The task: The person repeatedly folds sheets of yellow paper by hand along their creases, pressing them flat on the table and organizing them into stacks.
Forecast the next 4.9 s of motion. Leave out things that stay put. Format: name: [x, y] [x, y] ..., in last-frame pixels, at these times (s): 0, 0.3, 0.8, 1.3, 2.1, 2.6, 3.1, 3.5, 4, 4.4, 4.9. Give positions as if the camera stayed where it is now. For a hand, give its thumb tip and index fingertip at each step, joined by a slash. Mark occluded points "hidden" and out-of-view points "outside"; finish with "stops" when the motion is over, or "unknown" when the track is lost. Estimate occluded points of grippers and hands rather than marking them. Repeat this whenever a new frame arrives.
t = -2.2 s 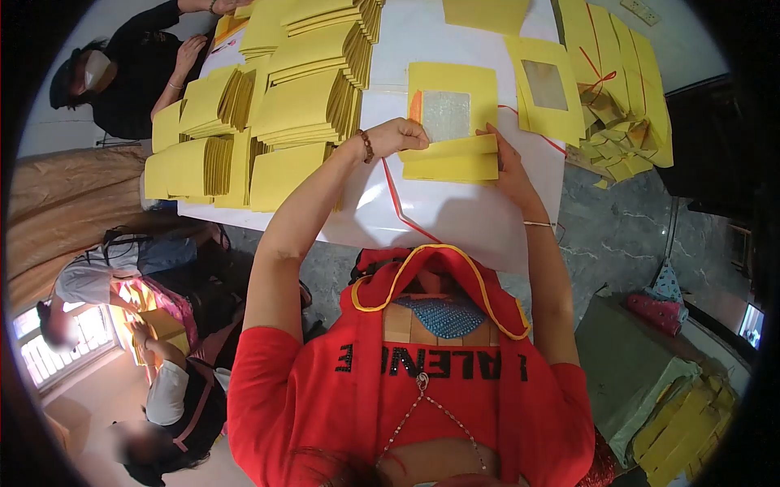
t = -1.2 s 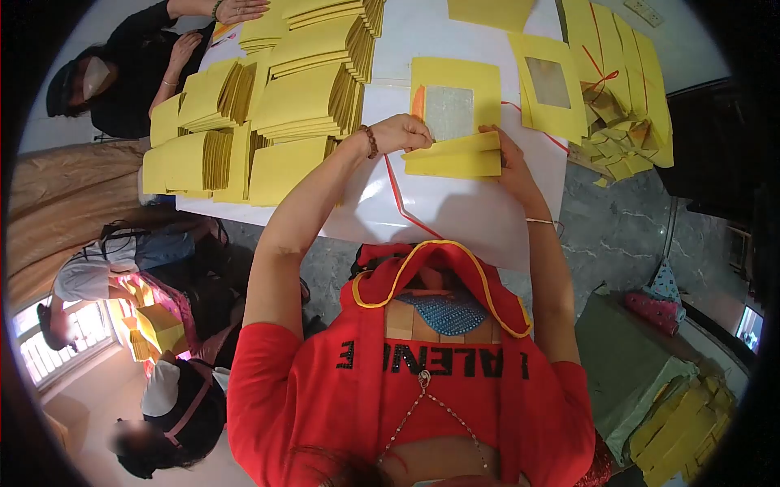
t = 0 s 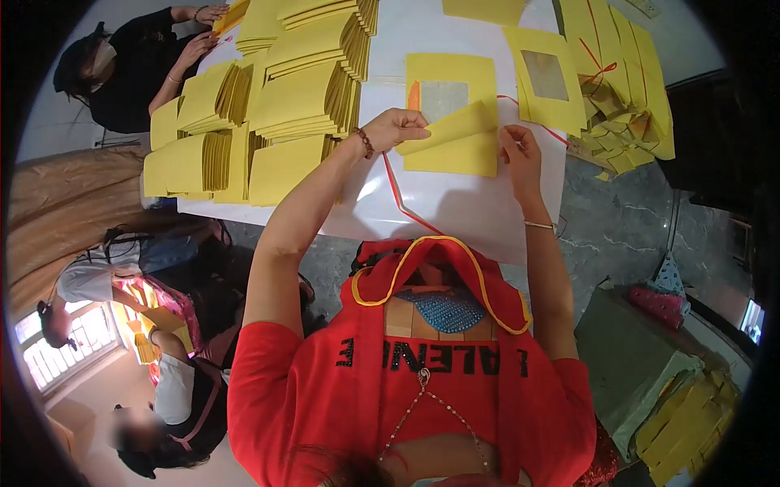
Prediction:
left hand: [430, 133]/[428, 138] [428, 131]/[424, 139] [422, 142]/[426, 146] [421, 147]/[425, 148] [424, 143]/[424, 148] [425, 148]/[426, 150] [460, 129]/[458, 128] [480, 109]/[469, 110] [457, 106]/[461, 113] stops
right hand: [503, 133]/[503, 127] [495, 139]/[493, 132] [503, 131]/[494, 131] [497, 131]/[494, 131] [503, 125]/[497, 125] [501, 128]/[491, 125] [500, 128]/[491, 127] [471, 128]/[468, 121] [471, 118]/[478, 106] [490, 110]/[476, 97] [487, 112]/[477, 99]

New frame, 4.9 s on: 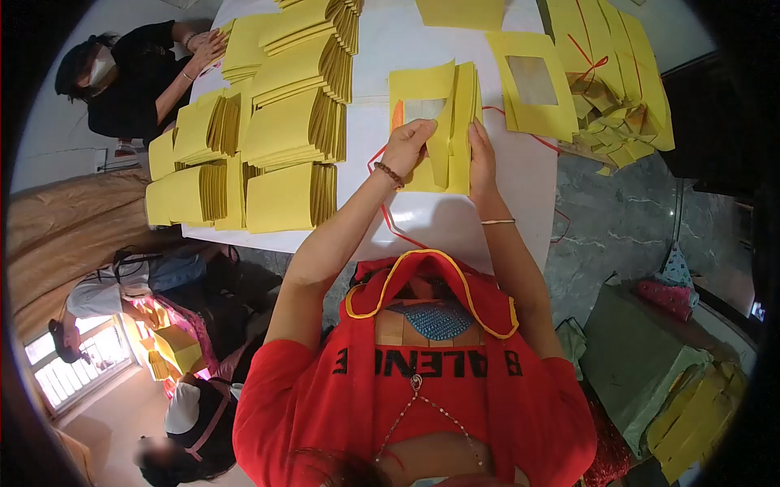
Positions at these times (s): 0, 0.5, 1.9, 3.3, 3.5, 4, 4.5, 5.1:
left hand: [433, 125]/[442, 130] [447, 133]/[448, 111] [432, 122]/[437, 107] [452, 126]/[443, 111] [451, 125]/[443, 109] [449, 126]/[443, 109] [434, 120]/[436, 111] [448, 127]/[442, 111]
right hand: [471, 127]/[461, 114] [459, 130]/[458, 112] [450, 143]/[453, 118] [448, 144]/[453, 119] [446, 145]/[452, 118] stops

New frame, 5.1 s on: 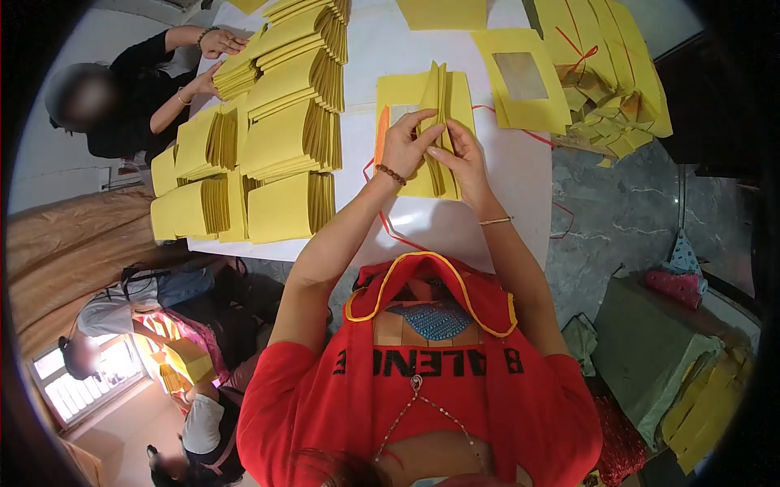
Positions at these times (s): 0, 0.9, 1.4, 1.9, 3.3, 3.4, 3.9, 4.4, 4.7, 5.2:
left hand: [438, 129]/[432, 113] [417, 125]/[420, 115] [438, 128]/[429, 116] [424, 124]/[424, 122] [427, 122]/[429, 122] [429, 123]/[430, 121] [420, 127]/[421, 122] [420, 134]/[430, 116] [423, 132]/[429, 116] [425, 124]/[424, 100]
right hand: [433, 150]/[441, 119] [456, 134]/[446, 122] [445, 140]/[442, 120] [446, 139]/[445, 120] [435, 145]/[444, 125] [436, 146]/[444, 124] [448, 138]/[449, 124] [454, 136]/[458, 123] [454, 135]/[454, 122] [482, 141]/[479, 129]

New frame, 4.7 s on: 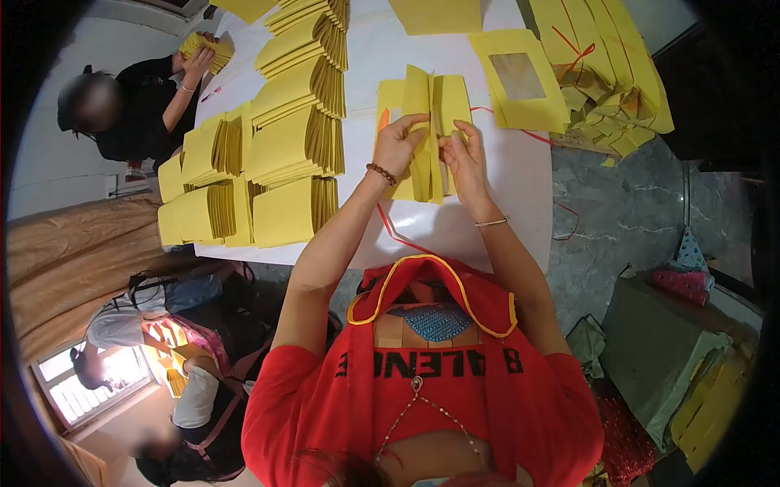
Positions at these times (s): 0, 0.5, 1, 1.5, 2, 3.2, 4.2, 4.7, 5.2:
left hand: [422, 135]/[428, 119] [423, 127]/[422, 103] [419, 133]/[431, 119] [427, 132]/[434, 122] [440, 133]/[435, 127] [433, 129]/[433, 128] [433, 129]/[433, 133] [436, 127]/[435, 129] [426, 129]/[425, 131]
right hand: [452, 137]/[452, 124] [481, 142]/[478, 130] [463, 177]/[479, 154] [459, 178]/[467, 154] [447, 180]/[447, 160] [441, 150]/[446, 131] [438, 149]/[453, 126] [442, 148]/[453, 124] [486, 143]/[489, 114]

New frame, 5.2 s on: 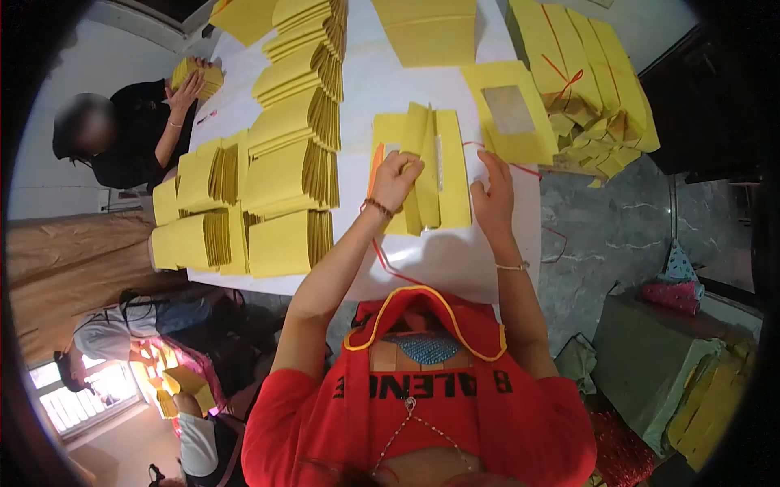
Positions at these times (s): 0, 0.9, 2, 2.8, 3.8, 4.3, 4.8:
bunch of yellow paper sheets with silver foil and orange stripe: [412, 169] [412, 173] [415, 172] [418, 172] [442, 198] [438, 184] [429, 174]
left hand: [420, 165]/[418, 167] [370, 199]/[352, 180] [395, 229]/[394, 194] [395, 223]/[365, 185] [393, 205]/[388, 183] [394, 203]/[397, 190] [390, 196]/[392, 182]
right hand: [477, 180]/[481, 151] [438, 164]/[430, 161] [460, 155]/[439, 157] [444, 180]/[436, 166] [493, 201]/[503, 155] [491, 197]/[489, 167] [472, 180]/[468, 166]

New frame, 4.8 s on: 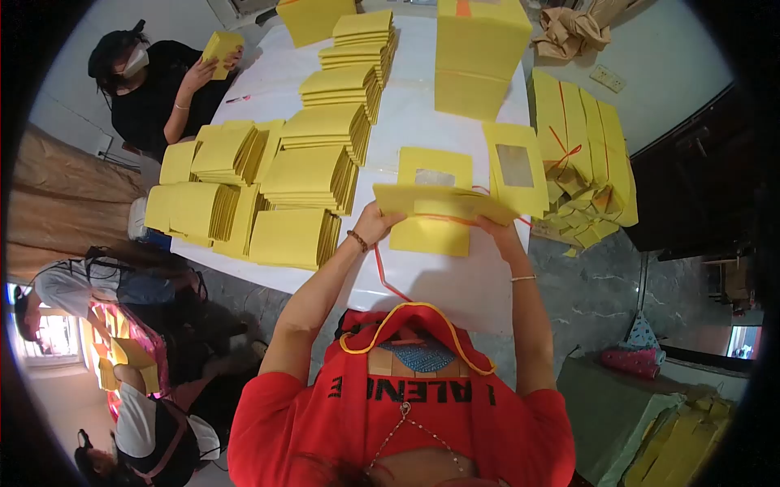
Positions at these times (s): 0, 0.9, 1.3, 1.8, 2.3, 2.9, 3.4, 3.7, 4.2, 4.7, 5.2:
bunch of yellow paper sheets with silver foil and orange stripe: [444, 203] [458, 188] [452, 208] [435, 218] stops
left hand: [405, 214]/[409, 204] [382, 198]/[377, 171] [422, 232]/[443, 212] [395, 238]/[415, 229] [401, 242]/[409, 229] [404, 218]/[403, 210] [401, 215]/[401, 212] [402, 213]/[396, 201] [398, 222]/[391, 204] [396, 224]/[395, 207] [407, 227]/[417, 204]
right hand: [480, 215]/[477, 203] [487, 224]/[484, 214] [457, 235]/[454, 225] [466, 268]/[471, 249] [467, 250]/[462, 239] [462, 224]/[460, 226] [462, 217]/[463, 228] [462, 215]/[464, 225] [462, 219]/[464, 227] stops

